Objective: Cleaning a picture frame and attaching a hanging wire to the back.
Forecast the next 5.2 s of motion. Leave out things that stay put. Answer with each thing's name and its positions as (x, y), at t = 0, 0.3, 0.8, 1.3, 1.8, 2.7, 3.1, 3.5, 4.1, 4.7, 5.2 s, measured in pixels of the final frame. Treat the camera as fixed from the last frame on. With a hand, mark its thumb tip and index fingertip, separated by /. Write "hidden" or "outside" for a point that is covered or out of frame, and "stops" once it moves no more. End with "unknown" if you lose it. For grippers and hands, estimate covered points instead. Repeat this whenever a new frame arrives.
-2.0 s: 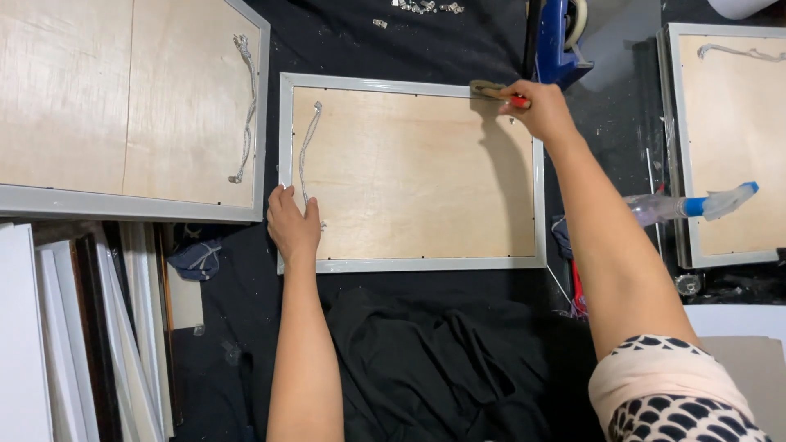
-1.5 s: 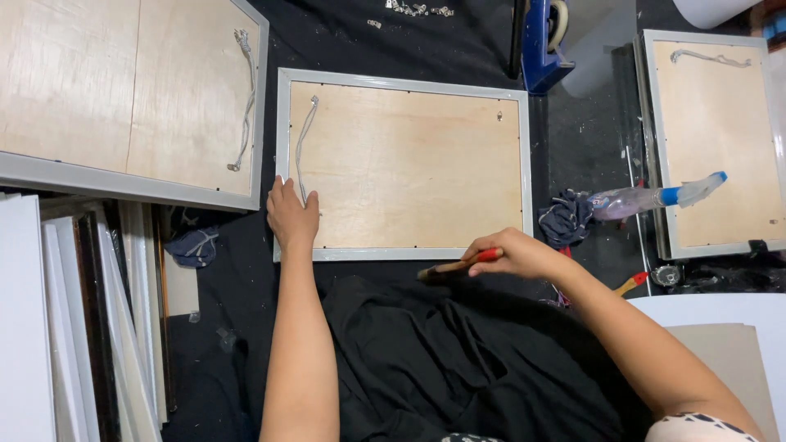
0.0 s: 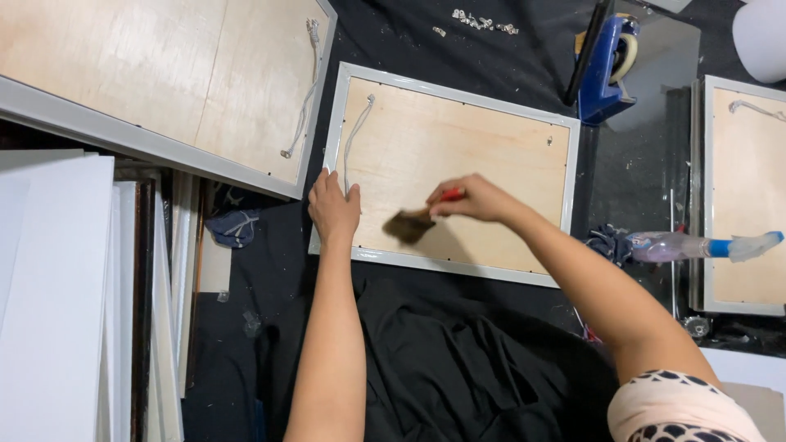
wide paintbrush with red-tipped handle: (421, 217) (449, 63) (374, 205) (352, 153) (357, 103) (364, 89) (503, 110) (556, 148) (351, 147) (584, 209) (354, 201)
left hand: (355, 187)/(335, 175) (351, 183)/(332, 170) (326, 176)/(325, 170) (309, 169)/(313, 165) (293, 164)/(303, 162) (294, 159)/(305, 163) (303, 162)/(312, 166) (309, 160)/(314, 165) (311, 164)/(314, 168) (322, 168)/(323, 174) (290, 181)/(295, 178)
right hand: (430, 215)/(426, 205) (452, 72)/(457, 61) (380, 235)/(383, 223) (358, 147)/(354, 136) (355, 125)/(354, 105) (373, 75)/(376, 78) (524, 94)/(526, 100) (559, 137)/(570, 144) (358, 129)/(362, 137) (595, 195)/(602, 203) (363, 186)/(367, 197)

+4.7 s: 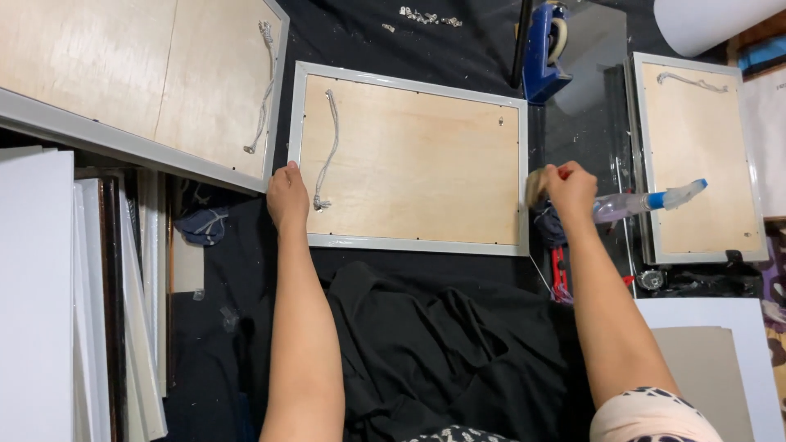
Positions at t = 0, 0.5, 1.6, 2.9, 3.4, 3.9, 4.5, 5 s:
wide paintbrush with red-tipped handle: (542, 182) (323, 188) (488, 231) (511, 227) (326, 217) (342, 57) (380, 236) (418, 62)
left hand: (291, 163)/(293, 170) (259, 175)/(265, 174) (264, 190)/(279, 188) (267, 185)/(279, 186) (259, 173)/(274, 171) (272, 165)/(288, 162) (293, 164)/(300, 168) (316, 169)/(304, 170)
right hand: (549, 168)/(558, 175) (329, 173)/(335, 184) (488, 225)/(497, 229) (509, 224)/(515, 228) (325, 208)/(327, 204) (348, 72)/(355, 67) (391, 237)/(388, 229) (418, 76)/(421, 61)

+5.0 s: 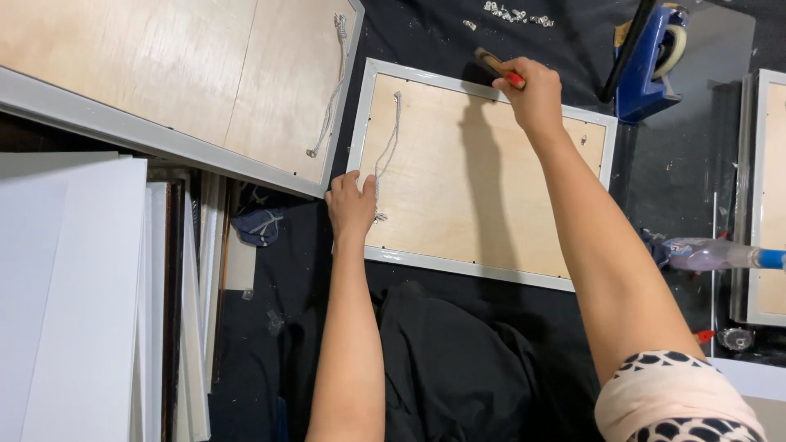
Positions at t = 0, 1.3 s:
wide paintbrush with red-tipped handle: (497, 68) (569, 81)
left hand: (371, 177)/(358, 175) (438, 239)/(408, 185)
right hand: (495, 82)/(501, 67) (567, 98)/(579, 97)

